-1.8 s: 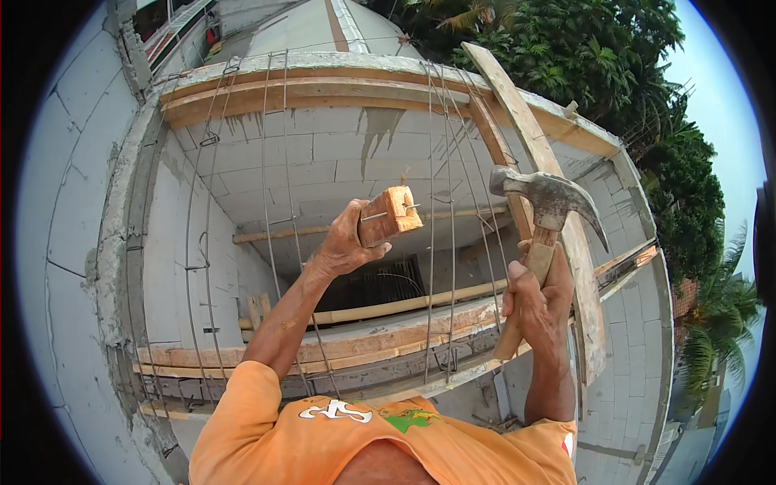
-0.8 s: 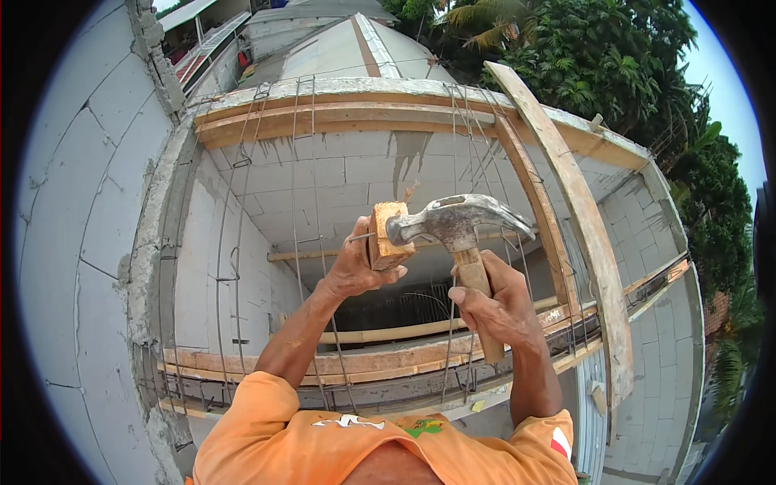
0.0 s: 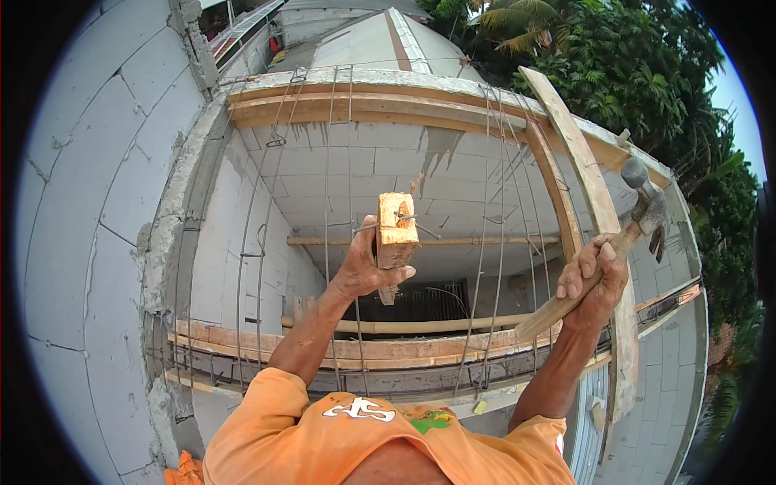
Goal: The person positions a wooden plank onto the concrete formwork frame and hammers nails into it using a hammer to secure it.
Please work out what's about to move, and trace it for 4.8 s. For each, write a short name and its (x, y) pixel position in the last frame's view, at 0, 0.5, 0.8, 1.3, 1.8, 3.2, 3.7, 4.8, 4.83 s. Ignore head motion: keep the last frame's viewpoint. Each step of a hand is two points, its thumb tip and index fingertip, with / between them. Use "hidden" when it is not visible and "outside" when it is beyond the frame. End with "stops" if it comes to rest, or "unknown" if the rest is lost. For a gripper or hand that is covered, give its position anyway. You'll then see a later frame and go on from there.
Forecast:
claw hammer with wooden handle: (628, 238) (612, 224) (506, 232) (491, 242) (541, 267) (458, 335) (399, 342) (385, 308) (387, 304)
reddish wooden plank with nails: (394, 242) (389, 246) (389, 251) (387, 249) (194, 203) (322, 399) (334, 400) (304, 406) (305, 404)
left hand: (411, 274)/(398, 224) (408, 276)/(394, 226) (405, 280)/(394, 227) (398, 271)/(384, 223) (114, 236)/(123, 164) (247, 470)/(252, 462) (311, 467)/(323, 475) (323, 417)/(317, 377) (324, 417)/(318, 377)
right hand: (598, 247)/(590, 242) (567, 243)/(564, 236) (479, 261)/(484, 257) (465, 270)/(472, 264) (518, 279)/(521, 274) (439, 397)/(395, 298) (385, 399)/(346, 329) (376, 343)/(384, 323) (373, 343)/(383, 325)

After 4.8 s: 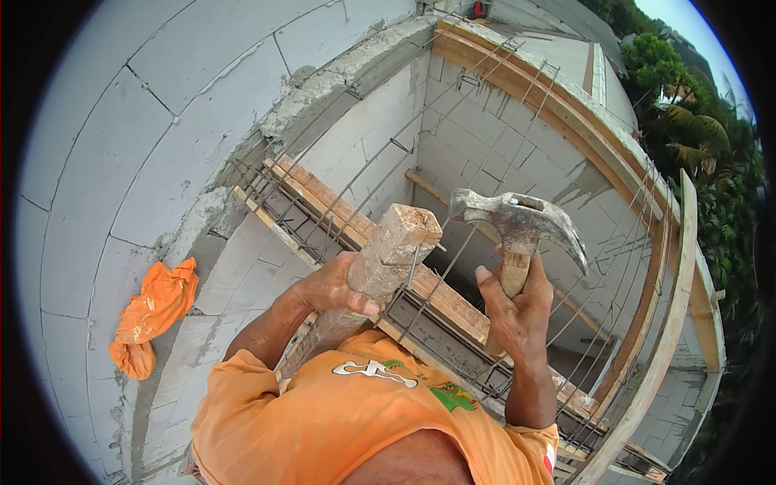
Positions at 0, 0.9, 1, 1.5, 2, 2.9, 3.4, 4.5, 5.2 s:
claw hammer with wooden handle: (518, 249) (496, 244) (550, 243) (551, 243) (552, 247) (508, 263) (495, 249) (540, 284) (630, 309)
reddish wooden plank with nails: (363, 289) (365, 295) (361, 290) (360, 288) (364, 294) (368, 293) (385, 286) (402, 290) (408, 294)
left hand: (373, 310)/(392, 276) (372, 302)/(393, 269) (367, 315)/(389, 278) (370, 310)/(386, 277) (370, 317)/(388, 283) (374, 320)/(390, 279) (398, 318)/(384, 256) (424, 323)/(402, 264) (428, 322)/(407, 274)
right hand: (482, 272)/(500, 264) (471, 269)/(480, 256) (510, 256)/(528, 249) (505, 259)/(521, 242) (518, 255)/(531, 248) (484, 271)/(496, 262) (449, 274)/(469, 249) (510, 302)/(537, 281) (583, 305)/(606, 290)

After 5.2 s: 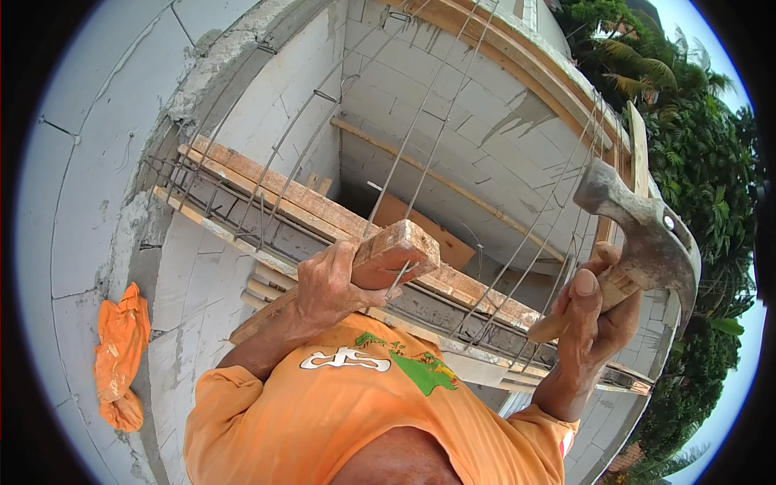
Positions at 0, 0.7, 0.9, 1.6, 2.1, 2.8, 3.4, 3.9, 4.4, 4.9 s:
claw hammer with wooden handle: (624, 273) (492, 261) (632, 257) (587, 284) (503, 277) (568, 259) (580, 326) (588, 375) (579, 374) (604, 346)
reddish wooden plank with nails: (367, 267) (372, 264) (357, 267) (348, 272) (359, 272) (361, 275) (316, 260) (272, 220) (177, 60) hidden
left hand: (395, 292)/(362, 245) (385, 278)/(365, 227) (371, 293)/(351, 239) (369, 303)/(337, 247) (373, 301)/(349, 247) (372, 304)/(354, 248) (341, 281)/(320, 218) (315, 200)/(282, 129) outside unknown
right hand: (577, 271)/(595, 249) (490, 278)/(499, 261) (589, 249)/(597, 242) (562, 257)/(565, 263) (486, 269)/(497, 257) (525, 243)/(532, 244) (584, 321)/(587, 320) (596, 367)/(594, 369) (586, 372)/(584, 377) (639, 315)/(643, 317)

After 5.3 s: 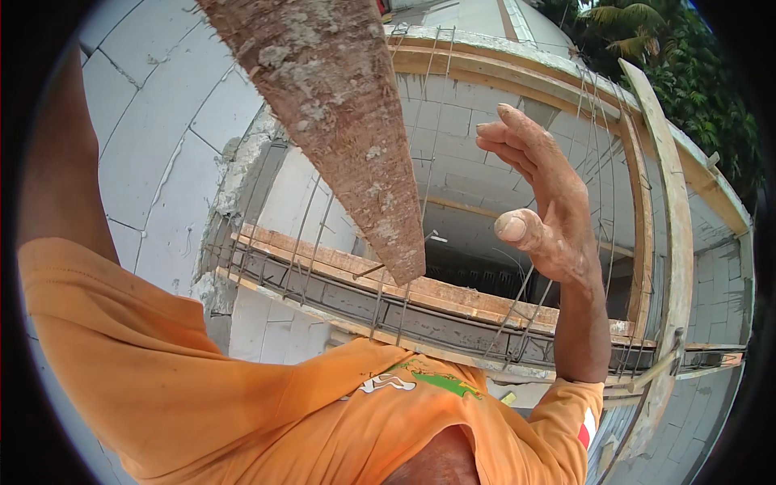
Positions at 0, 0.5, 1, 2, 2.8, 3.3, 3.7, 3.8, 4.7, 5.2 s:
reddish wooden plank with nails: (321, 79) (492, 88) (509, 155) (495, 187) (488, 171) (472, 170) (502, 191) (503, 187) (491, 122) (491, 150)
left hand: (501, 25)/outside outside (483, 88)/(471, 93) (497, 155)/(495, 158) (497, 152)/(494, 157) (487, 139)/(487, 146) (483, 193)/(509, 151) (488, 196)/(516, 166) (506, 78)/(513, 84) (500, 89)/(503, 94)
right hand: (487, 246)/(506, 111) (462, 147)/(479, 99) (497, 168)/(495, 179) (487, 180)/(481, 195) (473, 178)/(477, 189) (470, 167)/(467, 178) (504, 178)/(492, 197) (511, 185)/(500, 206) (473, 184)/(496, 176) (470, 180)/(476, 182)

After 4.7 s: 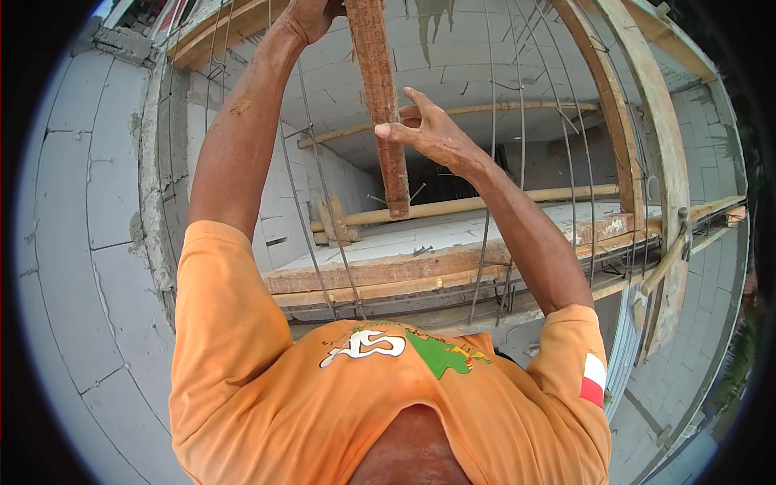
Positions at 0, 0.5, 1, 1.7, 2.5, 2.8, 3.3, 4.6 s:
reddish wooden plank with nails: (370, 42) (389, 74) (372, 87) (375, 83) (414, 77) (408, 77) (394, 83) (394, 112)
left hand: outside outside (364, 33)/(372, 42) (379, 44)/(373, 46) (424, 53)/(419, 54) (415, 50)/(410, 51) (401, 52)/(396, 55) (396, 60)/(402, 71)
right hand: (380, 134)/(412, 99) (374, 129)/(388, 120) (362, 144)/(374, 136) (367, 151)/(379, 145) (395, 145)/(406, 132) (392, 145)/(402, 133) (381, 147)/(393, 135) (663, 255)/(664, 257)

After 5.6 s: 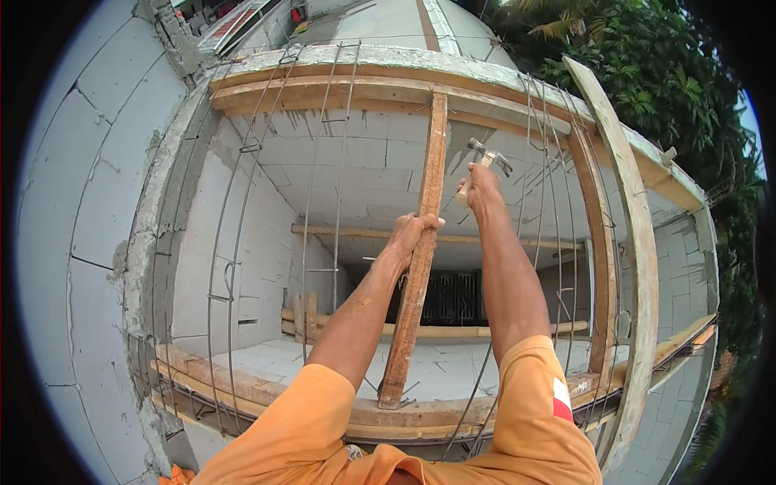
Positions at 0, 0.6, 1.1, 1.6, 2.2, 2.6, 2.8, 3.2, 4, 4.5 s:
claw hammer with wooden handle: (483, 166) (490, 172) (472, 151) (459, 137) (453, 143) (453, 142) (451, 142) (454, 141) (445, 197) (497, 266)
reddish wooden plank with nails: (426, 236) (425, 234) (421, 233) (416, 231) (416, 231) (411, 230) (412, 232) (412, 228) (404, 255) (409, 263)
left hand: (439, 221)/(430, 222) (438, 221)/(430, 220) (433, 221)/(427, 222) (427, 219)/(423, 222) (428, 217)/(421, 219) (425, 217)/(418, 219) (425, 217)/(419, 220) (425, 214)/(419, 218) stops
right hand: (466, 165)/(468, 169) (473, 165)/(472, 170) (456, 162)/(459, 164) (449, 151)/(452, 153) (447, 157)/(453, 158) (445, 157)/(450, 158) (436, 160)/(442, 160) (442, 159)/(450, 157) (438, 179)/(440, 182) (494, 271)/(503, 257)

